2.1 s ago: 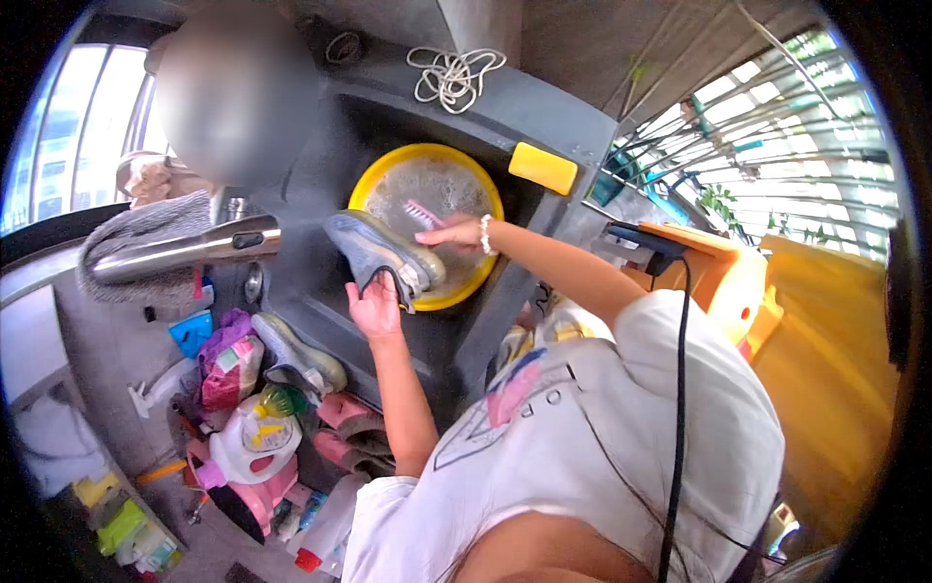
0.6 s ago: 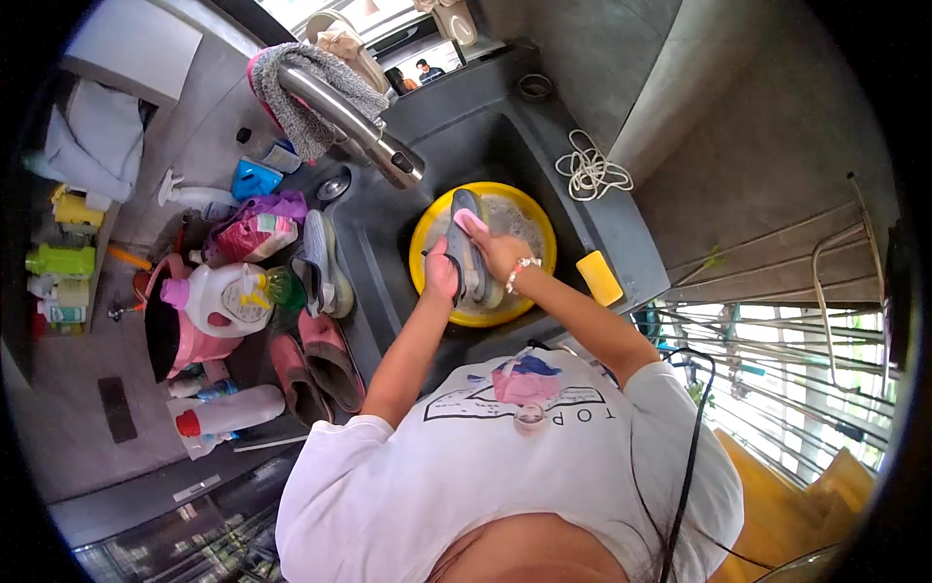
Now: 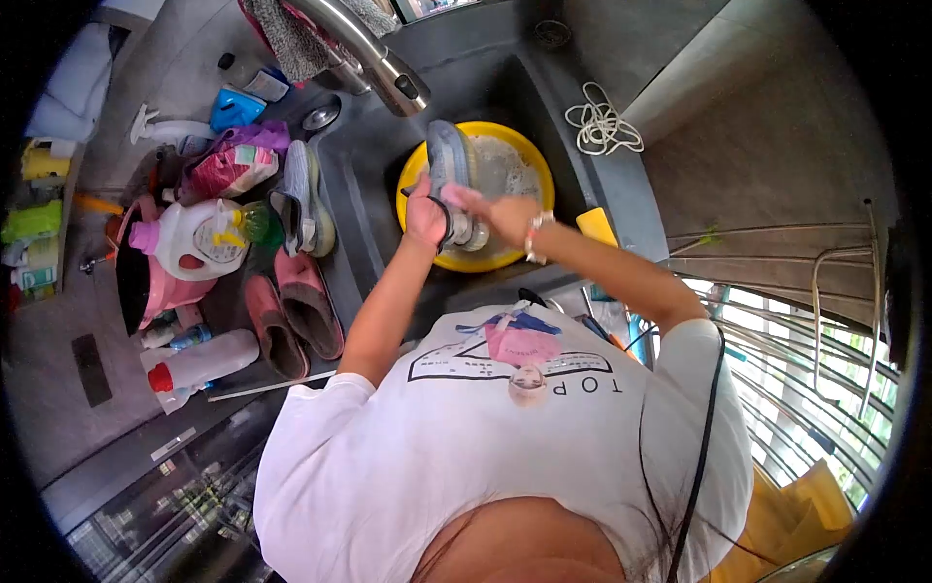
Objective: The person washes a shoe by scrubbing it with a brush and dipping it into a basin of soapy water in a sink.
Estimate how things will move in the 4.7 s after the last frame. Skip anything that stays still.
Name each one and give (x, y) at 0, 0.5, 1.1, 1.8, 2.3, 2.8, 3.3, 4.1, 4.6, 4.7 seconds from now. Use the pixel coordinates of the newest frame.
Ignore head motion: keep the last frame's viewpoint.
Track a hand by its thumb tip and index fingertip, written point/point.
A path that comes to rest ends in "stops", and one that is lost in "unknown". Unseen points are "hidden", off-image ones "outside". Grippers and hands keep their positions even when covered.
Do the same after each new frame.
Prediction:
pink scrub brush: (462, 198) (449, 168) (458, 187) (454, 195) (460, 182) (465, 169) (463, 213) (456, 162) (460, 195) (453, 175)
right hand: (474, 213)/(457, 192) (469, 186)/(450, 161) (479, 209)/(458, 178) (477, 210)/(456, 186) (478, 200)/(461, 176) (477, 183)/(466, 161) (480, 230)/(463, 206) (469, 179)/(461, 158) (474, 224)/(456, 200) (468, 196)/(455, 164)

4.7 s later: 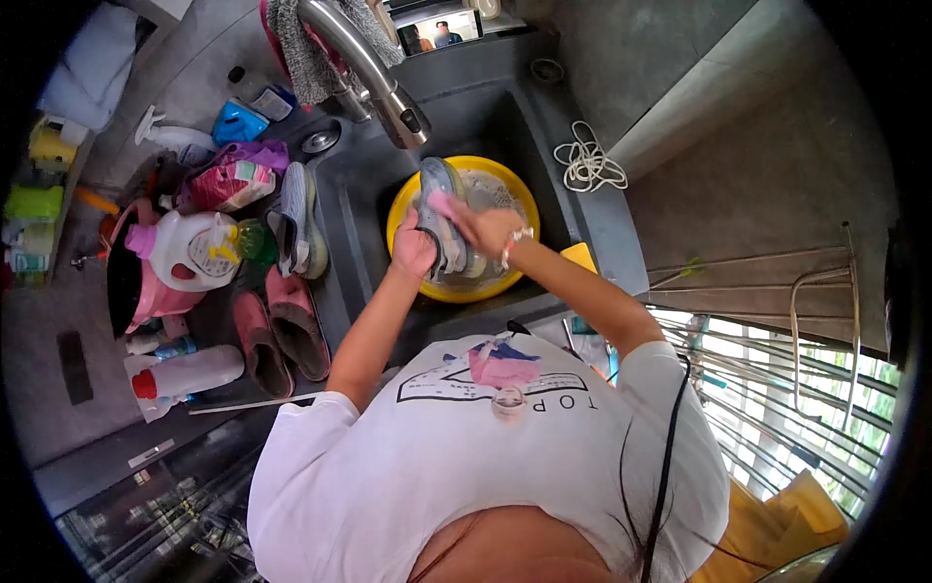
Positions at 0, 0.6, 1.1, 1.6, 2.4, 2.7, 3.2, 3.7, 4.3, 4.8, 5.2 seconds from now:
gray knit sneaker: (444, 216) (447, 214) (462, 202) (465, 200) (462, 201) (451, 203) (443, 204) (449, 210) (449, 218) (458, 228) (521, 259)
pink scrub brush: (446, 207) (489, 215) (499, 224) (499, 223) (499, 223) (510, 204) (491, 203) (478, 198) (480, 203) (584, 252) (585, 274)
left hand: (410, 207)/(442, 200) (411, 208)/(443, 199) (392, 202)/(446, 187) (425, 192)/(446, 178) (427, 200)/(450, 190) (436, 214)/(448, 200) (430, 218)/(440, 202) (422, 211)/(444, 198) (431, 221)/(448, 208) (428, 228)/(446, 221) (497, 245)/(515, 250)
right hand: (459, 227)/(448, 197) (477, 234)/(478, 214) (473, 229)/(466, 232) (473, 242)/(470, 236) (494, 225)/(480, 234) (513, 215)/(498, 222) (501, 221)/(499, 202) (489, 221)/(487, 194) (490, 224)/(489, 200) (589, 274)/(590, 249) (592, 299)/(591, 272)

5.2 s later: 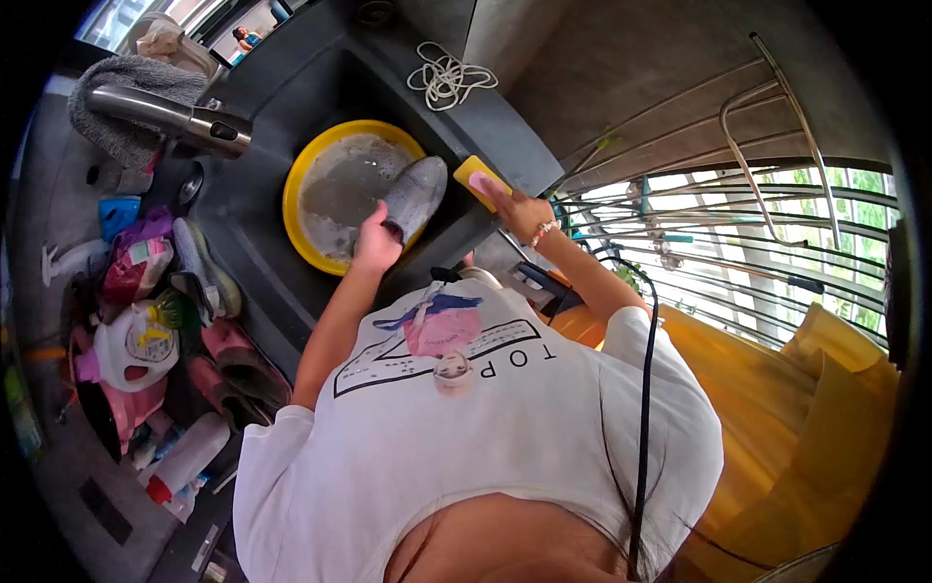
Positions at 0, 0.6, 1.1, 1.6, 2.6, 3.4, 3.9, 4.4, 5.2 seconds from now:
gray knit sneaker: (412, 200) (425, 194) (431, 194) (431, 192) (305, 242) (282, 280) (269, 244) (289, 217) (285, 223)
pink scrub brush: (484, 185) (488, 184) (482, 171) (482, 182) (501, 114) (337, 153) (303, 166) (281, 183) (289, 234)
left hand: (381, 198)/(404, 194) (414, 188)/(440, 189) (415, 190)/(441, 191) (410, 189)/(435, 188) (245, 261)/(288, 234) (234, 322)/(265, 276) (225, 277)/(254, 236) (258, 231)/(277, 203) (261, 247)/(276, 222)
right hand: (502, 207)/(489, 181) (503, 201)/(490, 176) (510, 191)/(488, 166) (504, 198)/(483, 175) (562, 129)/(515, 131) (384, 220)/(390, 203) (310, 175)/(298, 168) (298, 202)/(278, 185) (297, 237)/(274, 229)

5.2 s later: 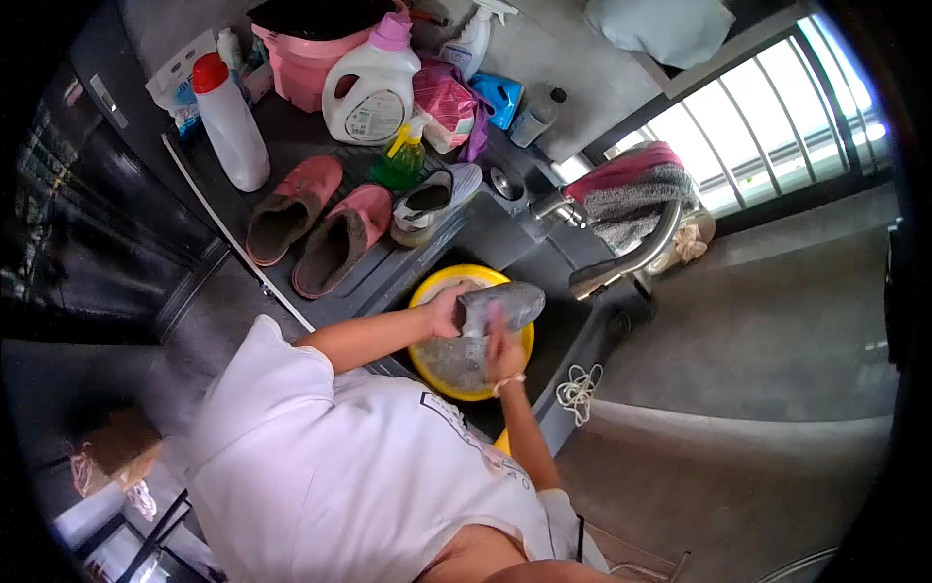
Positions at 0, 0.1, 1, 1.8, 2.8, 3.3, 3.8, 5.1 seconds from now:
gray knit sneaker: (495, 308) (493, 304) (519, 330) (496, 321) (504, 320) (511, 322) (501, 323) (494, 326)
pink scrub brush: (495, 319) (514, 309) (588, 339) (540, 312) (539, 300) (528, 321) (511, 334) (499, 342)
left hand: (472, 282)/(494, 297) (474, 286)/(494, 299) (522, 298)/(534, 317) (499, 288)/(515, 303) (508, 294)/(524, 305) (509, 300)/(526, 312) (497, 303)/(514, 318) (491, 317)/(501, 327)
right hand: (493, 327)/(498, 305) (507, 321)/(520, 301) (576, 348)/(598, 335) (495, 351)/(502, 332) (530, 317)/(543, 299) (521, 336)/(535, 314) (493, 354)/(520, 332) (483, 364)/(511, 345)

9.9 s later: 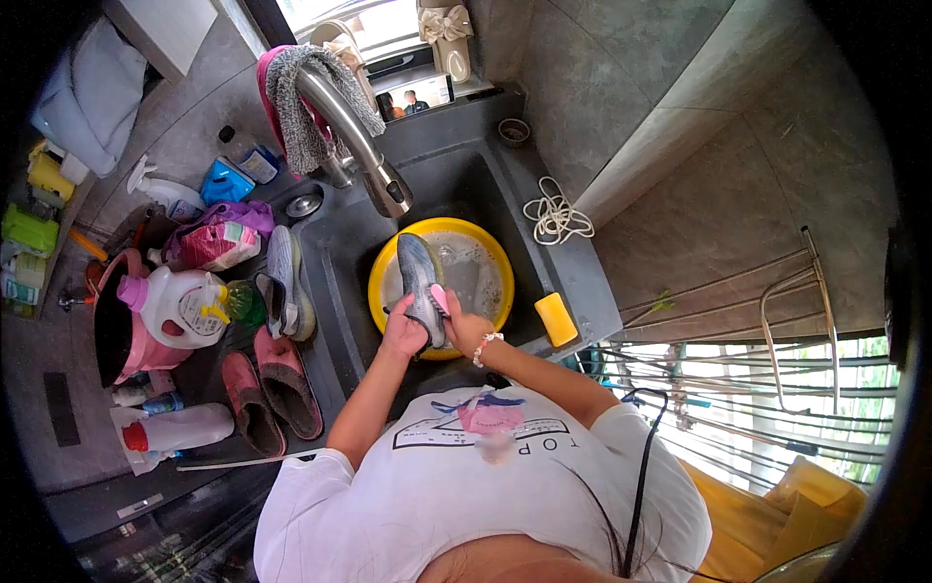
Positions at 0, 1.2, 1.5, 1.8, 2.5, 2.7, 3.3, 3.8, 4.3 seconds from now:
gray knit sneaker: (421, 290) (431, 280) (435, 277) (434, 270) (427, 264) (423, 275) (438, 275) (423, 259) (421, 254)
pink scrub brush: (438, 299) (458, 268) (466, 275) (466, 272) (478, 239) (458, 226) (412, 287) (429, 253) (421, 257)
left hand: (413, 294)/(427, 286) (385, 280)/(415, 266) (392, 273)/(420, 258) (396, 267)/(415, 251) (381, 263)/(413, 252) (417, 274)/(426, 260) (406, 299)/(424, 282) (377, 262)/(413, 250) (372, 253)/(412, 242)
right hand: (447, 324)/(452, 290) (440, 288)/(438, 288) (445, 283)/(439, 297) (440, 300)/(444, 303) (481, 257)/(483, 229) (473, 246)/(467, 217) (430, 306)/(422, 287) (445, 273)/(435, 248) (433, 278)/(427, 251)

